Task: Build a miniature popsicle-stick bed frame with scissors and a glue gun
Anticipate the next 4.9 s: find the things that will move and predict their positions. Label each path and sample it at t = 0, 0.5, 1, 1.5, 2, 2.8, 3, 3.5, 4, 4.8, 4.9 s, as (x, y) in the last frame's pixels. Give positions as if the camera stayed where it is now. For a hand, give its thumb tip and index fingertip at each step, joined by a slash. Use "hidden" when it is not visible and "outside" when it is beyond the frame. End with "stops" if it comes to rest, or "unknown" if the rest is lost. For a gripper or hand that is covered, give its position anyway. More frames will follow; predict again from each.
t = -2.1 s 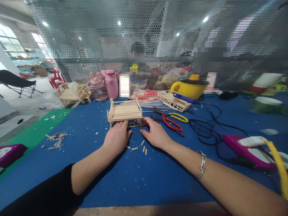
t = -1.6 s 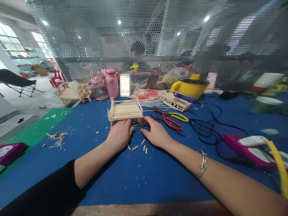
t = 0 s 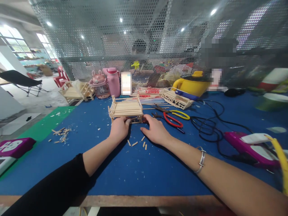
wooden stick bed frame: (126, 110) (126, 109) (126, 109) (126, 109) (126, 109) (124, 114) (124, 110) (124, 112) (121, 115) stops
left hand: (129, 119)/(130, 120) (128, 120)/(130, 119) (124, 126)/(121, 126) (128, 124)/(126, 126) (128, 123)/(129, 120) (120, 126)/(123, 121) (117, 118)/(120, 118) (118, 113)/(120, 118) (125, 123)/(122, 122) (124, 126)/(122, 124) (124, 126)/(122, 124)
right hand: (142, 128)/(141, 119) (142, 128)/(141, 119) (145, 129)/(142, 119) (144, 129)/(142, 119) (144, 129)/(141, 119) (142, 113)/(139, 104) (136, 106)/(137, 104) (138, 109)/(137, 104) (135, 114)/(131, 109) (130, 125)/(131, 127) (129, 125)/(131, 128)

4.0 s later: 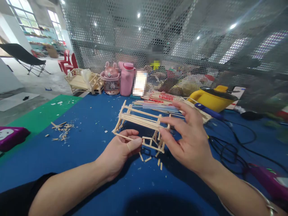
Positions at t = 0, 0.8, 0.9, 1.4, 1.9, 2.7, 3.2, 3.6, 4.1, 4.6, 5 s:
right hand: (162, 129)/(158, 122) (151, 140)/(150, 143) (150, 140)/(151, 143) (151, 140)/(150, 142) (155, 138)/(152, 139) (150, 141)/(149, 143) (155, 138)/(150, 139) (157, 141)/(150, 140) (158, 142)/(151, 144) (151, 143)/(149, 141) (149, 141)/(152, 143)

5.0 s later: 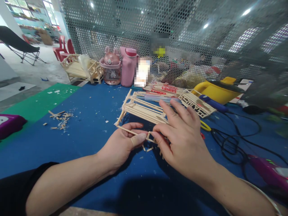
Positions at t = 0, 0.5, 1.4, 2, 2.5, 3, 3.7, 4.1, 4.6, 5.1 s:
wooden stick bed frame: (144, 116) (144, 116) (148, 115) (149, 114) stops
blue glue gun: (214, 103) (214, 103) (214, 103) (216, 101) (220, 97) (237, 129) (221, 142) (215, 140) (214, 140) (208, 140)
left hand: (149, 133)/(142, 125) (149, 133)/(143, 126) (146, 128)/(143, 126) (148, 126)/(143, 127) (147, 123)/(142, 126) stops
right hand: (155, 130)/(156, 133) (155, 131)/(157, 135) (193, 116)/(193, 107) (217, 106)/(222, 101) (213, 99)/(215, 102) (215, 135)/(208, 122) (214, 149)/(208, 132) (209, 148)/(202, 131) (206, 146)/(200, 131) (206, 146)/(199, 132)

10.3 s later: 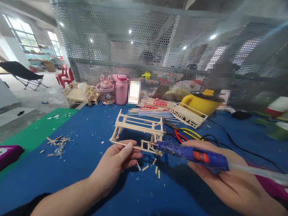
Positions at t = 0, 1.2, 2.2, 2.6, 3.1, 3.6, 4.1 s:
blue glue gun: (192, 155) (198, 154) (214, 147) (207, 110) (191, 109) (200, 114) (200, 114)
left hand: (135, 143)/(136, 143) (135, 143)/(137, 144) (134, 143)/(136, 143) (134, 143)/(136, 143) (135, 142)/(137, 144) (135, 143)/(138, 150) (137, 146)/(128, 156)
right hand: (191, 160)/(184, 147) (194, 158)/(186, 145) (201, 149)/(196, 137) (206, 115)/(209, 115) (187, 111)/(193, 111) (162, 125)/(161, 119) (164, 130)/(166, 135)

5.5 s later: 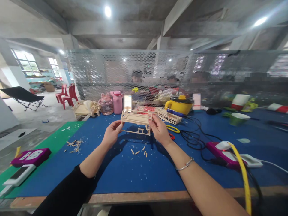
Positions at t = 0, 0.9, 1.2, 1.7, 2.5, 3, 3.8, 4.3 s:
wooden stick bed frame: (136, 122) (136, 124) (133, 127) (132, 126) (132, 124) (131, 125) (118, 128) (118, 128)
left hand: (125, 124)/(124, 122) (123, 123)/(122, 124) (121, 121)/(120, 123) (117, 121)/(118, 124) (118, 120)/(120, 123) (121, 126)/(122, 123) (107, 127)/(107, 126) (112, 138)/(113, 141)
right hand: (150, 121)/(147, 116) (150, 119)/(149, 116) (148, 120)/(146, 120) (146, 119)/(145, 122) (151, 130)/(148, 128) (150, 132)/(148, 130) (148, 133)/(145, 128) (147, 133)/(144, 129)

